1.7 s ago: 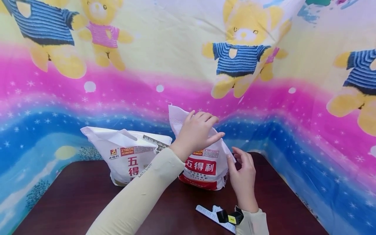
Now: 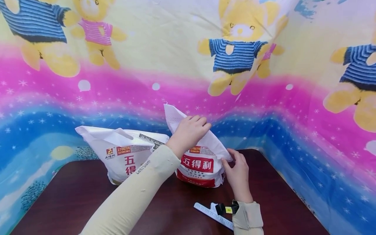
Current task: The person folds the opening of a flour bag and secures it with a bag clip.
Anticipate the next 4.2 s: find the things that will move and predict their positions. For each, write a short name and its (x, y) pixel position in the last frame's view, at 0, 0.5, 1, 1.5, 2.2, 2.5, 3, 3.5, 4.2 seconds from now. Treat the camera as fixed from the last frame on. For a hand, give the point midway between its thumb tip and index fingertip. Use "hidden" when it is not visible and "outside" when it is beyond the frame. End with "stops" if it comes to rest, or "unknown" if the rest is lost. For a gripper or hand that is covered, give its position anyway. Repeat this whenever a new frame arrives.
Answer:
right hand: (227, 155) (227, 155) (227, 155) (227, 156) (227, 155) (228, 155) (228, 156) (224, 171) (213, 194)

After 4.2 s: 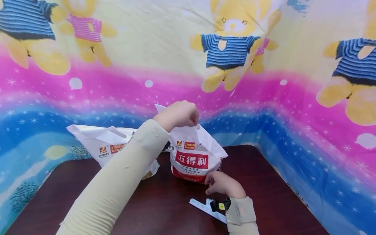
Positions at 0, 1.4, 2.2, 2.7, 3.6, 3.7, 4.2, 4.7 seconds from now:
light blue bag clip: (209, 210) (209, 210) (208, 203) (205, 202) (204, 191) (204, 191) (205, 185) (205, 179)
right hand: (208, 190) (212, 199) (212, 198) (209, 197) (206, 189) (205, 188) (205, 182) (206, 174)

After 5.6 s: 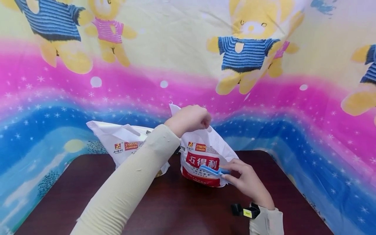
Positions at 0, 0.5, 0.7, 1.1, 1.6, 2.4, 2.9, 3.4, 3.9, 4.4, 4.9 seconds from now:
light blue bag clip: (216, 172) (220, 170) (222, 168) (230, 164) (243, 160) (245, 163) (245, 165) (243, 165) (238, 160) (232, 156) (227, 151)
right hand: (223, 173) (228, 171) (231, 169) (240, 166) (252, 161) (253, 163) (252, 165) (249, 164) (244, 158) (239, 153) (233, 148)

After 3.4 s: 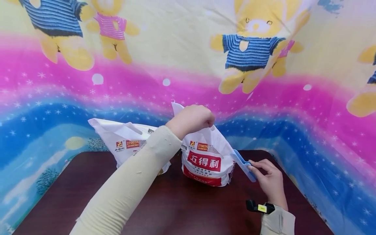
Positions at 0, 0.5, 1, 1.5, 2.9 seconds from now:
light blue bag clip: (245, 165) (240, 160) (235, 156) (229, 151) (229, 149)
right hand: (252, 165) (247, 158) (242, 153) (236, 148) (235, 149)

